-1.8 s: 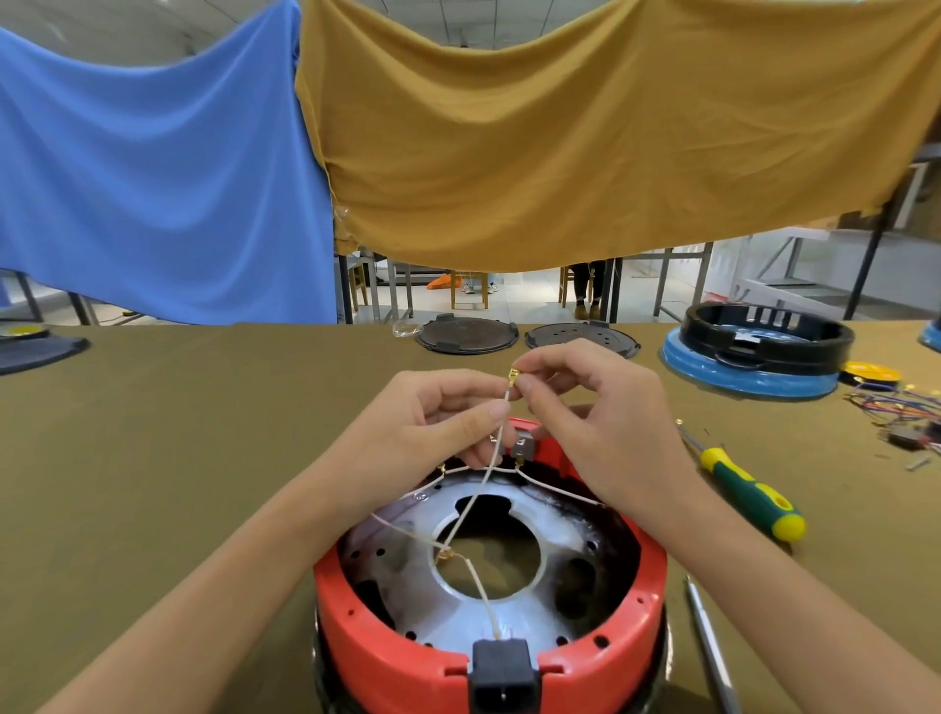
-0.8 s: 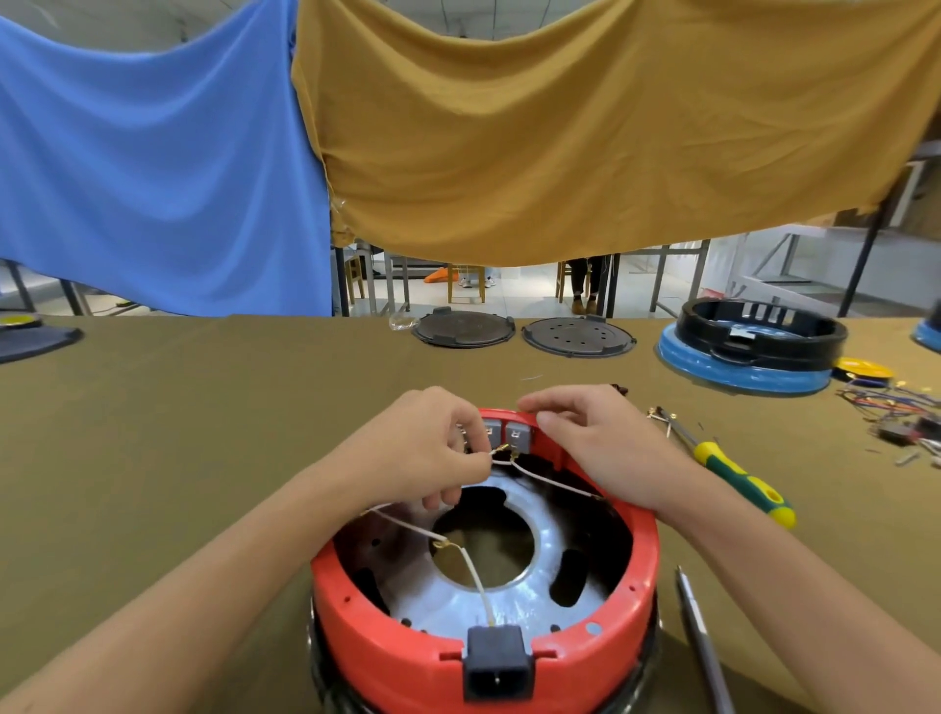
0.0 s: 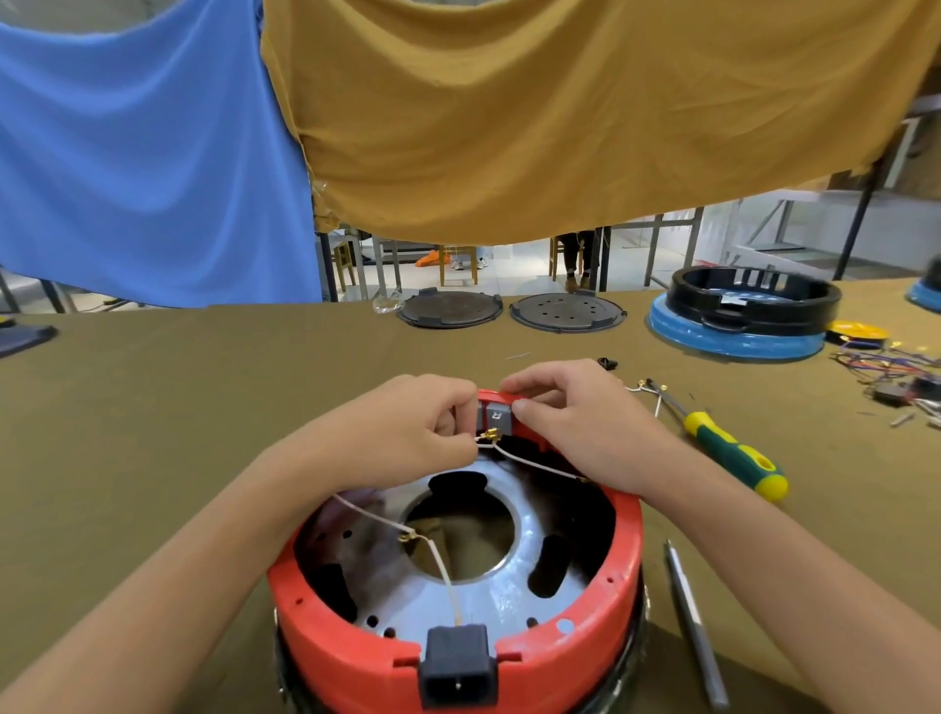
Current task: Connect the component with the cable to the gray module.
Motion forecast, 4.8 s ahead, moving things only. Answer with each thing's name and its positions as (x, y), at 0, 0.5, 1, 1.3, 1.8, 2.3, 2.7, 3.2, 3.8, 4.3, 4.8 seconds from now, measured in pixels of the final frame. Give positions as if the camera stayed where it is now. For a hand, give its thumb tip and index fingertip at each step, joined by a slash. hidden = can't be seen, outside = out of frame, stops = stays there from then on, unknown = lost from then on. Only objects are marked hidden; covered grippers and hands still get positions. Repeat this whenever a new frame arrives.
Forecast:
round red appliance housing with gray modules: (457, 556) (457, 557) (459, 560) (453, 557) (432, 566) (434, 566) (433, 565) (434, 564) (430, 558) (474, 569) (470, 569)
white wire with brass terminals: (441, 462) (449, 446) (469, 431) (478, 433) (486, 448) (492, 449) (493, 449) (468, 469) (438, 494) (459, 505) (457, 506)
left hand: (466, 440)/(459, 443) (485, 401)/(483, 420) (489, 414)/(478, 424) (480, 430)/(465, 442) (491, 438)/(474, 453) (495, 441)/(481, 456) (488, 438)/(475, 456) (495, 434)/(483, 452) (410, 399)/(410, 376) (414, 421)/(411, 425) (410, 425)/(410, 423)
right hand: (514, 397)/(492, 383) (488, 405)/(485, 401) (511, 379)/(488, 392) (538, 413)/(494, 390) (533, 423)/(500, 396) (533, 424)/(501, 394) (533, 423)/(501, 393) (530, 428)/(503, 397) (510, 422)/(494, 392) (510, 432)/(497, 402) (501, 429)/(494, 399)

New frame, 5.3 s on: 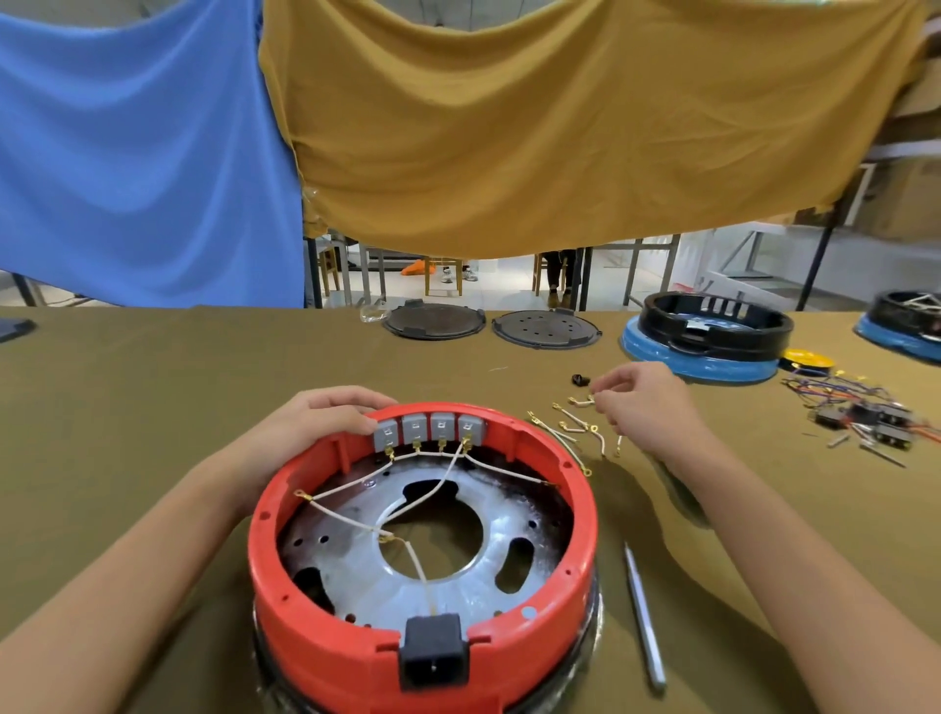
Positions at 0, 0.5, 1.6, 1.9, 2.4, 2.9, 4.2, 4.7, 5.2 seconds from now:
round red appliance housing with gray modules: (423, 556) (428, 554) (432, 572) (432, 572) (432, 572) (432, 572) (485, 549) (485, 559) (504, 564)
white wire with brass terminals: (429, 495) (429, 495) (429, 495) (429, 495) (429, 495) (429, 495) (485, 484) (516, 505) (545, 508)
white wire with brass terminals: (559, 439) (555, 431) (455, 396) (444, 418) (436, 450) (465, 433) (517, 457) (470, 454) (429, 451)
left hand: (376, 431)/(401, 412) (384, 434)/(421, 411) (418, 394)/(419, 386) (417, 399)/(424, 390) (434, 417)/(431, 419) (402, 421)/(409, 388) (368, 459)/(398, 434) (381, 439)/(413, 410) (410, 429)/(436, 420)
right hand: (603, 398)/(588, 396) (577, 442)/(582, 455) (469, 406)/(457, 408) (454, 429)/(449, 436) (437, 452)/(434, 447) (457, 430)/(448, 423) (473, 424)/(464, 425) (438, 443)/(439, 452) (392, 428)/(395, 438)

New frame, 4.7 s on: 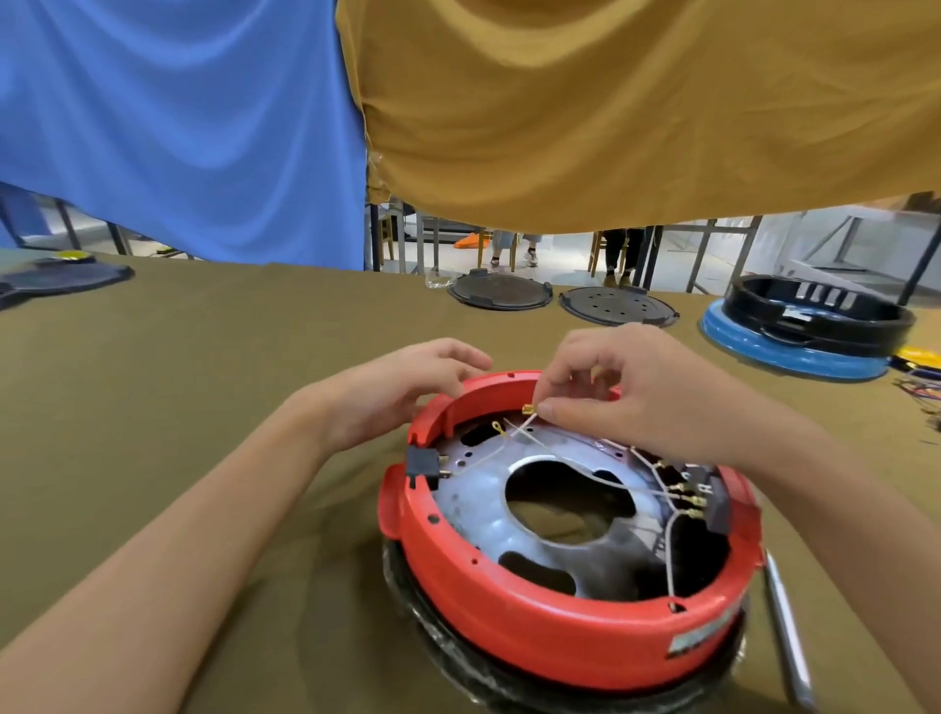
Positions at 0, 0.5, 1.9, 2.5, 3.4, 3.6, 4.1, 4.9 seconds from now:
round red appliance housing with gray modules: (570, 530) (590, 538) (586, 537) (584, 535) (583, 536) (580, 530) (506, 496) (514, 498)
white wire with brass terminals: (601, 480) (632, 487) hidden hidden hidden (631, 485) (552, 452) (552, 452)
white wire with brass terminals: (566, 421) (520, 414) (480, 443) (477, 443) (476, 442) (506, 431) (475, 423) (475, 423)
left hand: (464, 400)/(494, 374) (493, 392)/(517, 386) (458, 438)/(524, 395) (462, 433)/(522, 402) (468, 434)/(515, 396) (489, 401)/(524, 385) (412, 388)/(464, 330) (441, 385)/(476, 350)
right hand: (533, 407)/(535, 416) (485, 388)/(487, 398) (492, 438)/(490, 455) (483, 438)/(480, 454) (484, 435)/(484, 450) (489, 390)/(486, 403) (685, 375)/(680, 386) (687, 402)/(701, 411)

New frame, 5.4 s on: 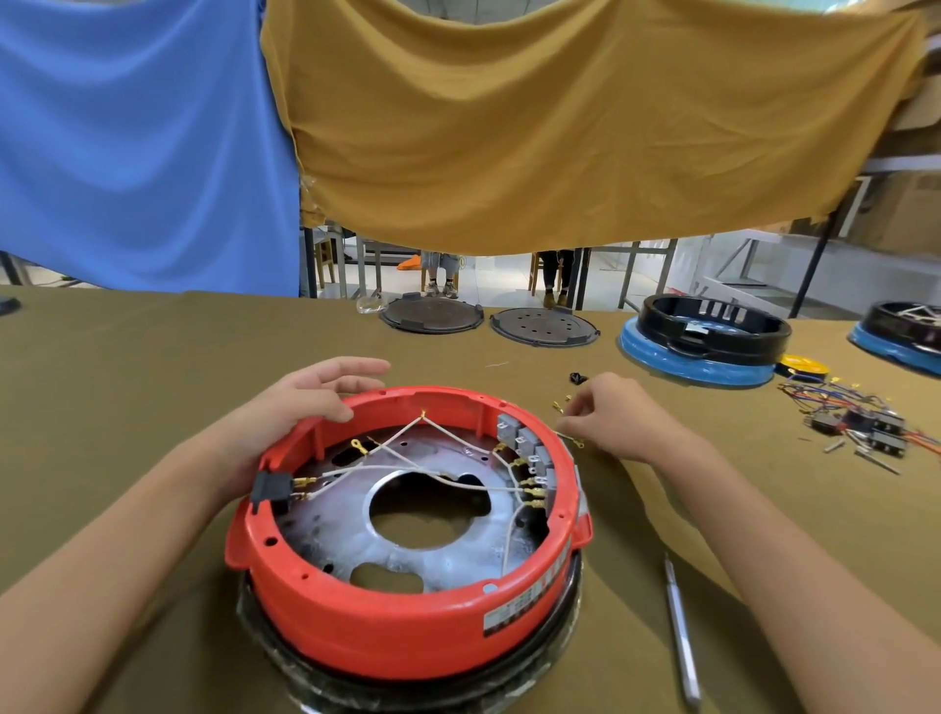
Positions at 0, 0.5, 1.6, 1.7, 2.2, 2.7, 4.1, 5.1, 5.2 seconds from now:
round red appliance housing with gray modules: (410, 537) (434, 534) (440, 540) (443, 538) (458, 520) (467, 548) (492, 586) stops
white wire with brass terminals: (445, 481) (469, 482) (475, 488) (479, 486) (470, 453) (470, 469) (465, 519) stops
white wire with brass terminals: (368, 468) (389, 465) (392, 465) (394, 464) (427, 477) (447, 507) (497, 576) stops
white wire with brass terminals: (568, 433) (551, 375) (454, 398) (466, 394) (531, 388) (523, 387) (451, 445) (458, 464) (458, 464)
left hand: (345, 423)/(390, 375) (370, 421)/(391, 375) (402, 374)/(411, 358) (386, 402)/(400, 380) (367, 424)/(383, 395) (360, 413)/(383, 397) (434, 392)/(439, 395) (442, 421)/(446, 444) (441, 423)/(447, 447)
right hand: (556, 421)/(564, 423) (550, 370)/(539, 366) (445, 387)/(440, 394) (451, 378)/(448, 386) (510, 361)/(511, 376) (497, 357)/(500, 384) (438, 412)/(431, 426) (443, 437)/(434, 425) (440, 434)/(430, 429)

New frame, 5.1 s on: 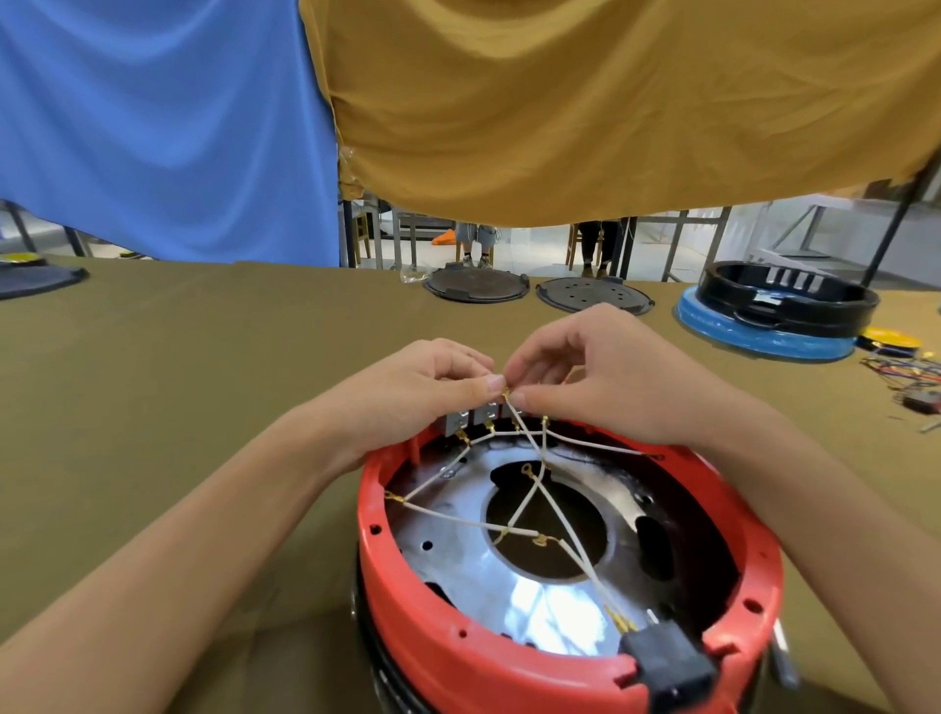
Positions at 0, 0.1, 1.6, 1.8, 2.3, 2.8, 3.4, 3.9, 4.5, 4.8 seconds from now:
round red appliance housing with gray modules: (566, 559) (567, 556) (590, 563) (590, 562) (590, 561) (588, 563) (584, 558) (576, 563) stops
white wire with brass terminals: (531, 493) (532, 490) (544, 520) (542, 519) (551, 524) (547, 519) (547, 512) stops
white wire with brass terminals: (575, 542) (575, 541) (599, 576) (599, 575) (599, 574) (593, 569) (594, 569) (589, 572) stops
white wire with brass terminals: (525, 428) (525, 428) (544, 461) (542, 462) (542, 470) (539, 462) (532, 465) stops
left hand: (506, 384)/(509, 408) (505, 386)/(509, 411) (491, 399)/(518, 392) (492, 403)/(517, 392) (492, 403)/(517, 393) (492, 403)/(515, 393) (507, 416)/(517, 394) (513, 421)/(508, 393) (511, 418)/(504, 399) (511, 419)/(510, 384)
right hand: (508, 399)/(499, 388) (506, 397)/(495, 391) (526, 441)/(553, 475) (520, 445)/(550, 479) (516, 441)/(554, 470) (511, 427)/(556, 459) (529, 387)/(529, 382) (513, 424)/(501, 404) (508, 420)/(500, 402) (516, 414)/(502, 396)

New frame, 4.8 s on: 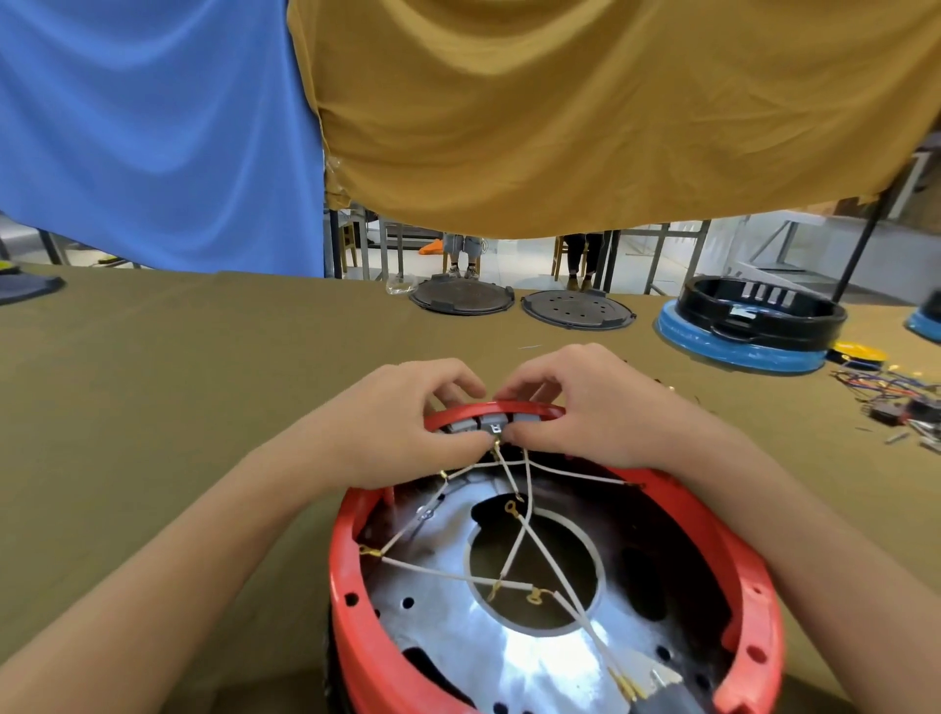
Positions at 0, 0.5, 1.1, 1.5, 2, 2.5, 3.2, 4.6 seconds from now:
round red appliance housing with gray modules: (551, 574) (540, 565) (483, 514) (499, 511) (478, 503) (493, 497) (507, 528) (524, 532)
white wire with brass terminals: (523, 527) (522, 517) (484, 453) (499, 446) (495, 436) (507, 437) (541, 479) (567, 485)
white wire with brass terminals: (566, 589) (552, 580) (499, 493) (505, 489) (455, 464) (450, 454) (460, 454) (463, 450)
white wire with brass terminals: (509, 476) (512, 468) (478, 421) (497, 419) (506, 411) (538, 416) (574, 475) (592, 476)
white wire with brass terminals: hidden hidden (607, 401) (607, 388) (572, 331) (534, 355) (525, 375) (474, 435)
left hand: (494, 435)/(493, 399) (456, 426)/(472, 412) (425, 395)/(437, 372) (408, 400)/(427, 370) (392, 394)/(409, 362) (403, 393)/(418, 363) (438, 382)/(446, 355) (427, 399)/(450, 376)
right hand: (499, 429)/(485, 411) (530, 376)/(512, 384) (610, 391)/(620, 400) (621, 395)/(631, 413) (583, 339)/(564, 337) (542, 363)/(536, 363) (532, 386)/(536, 377) (458, 434)/(460, 447)

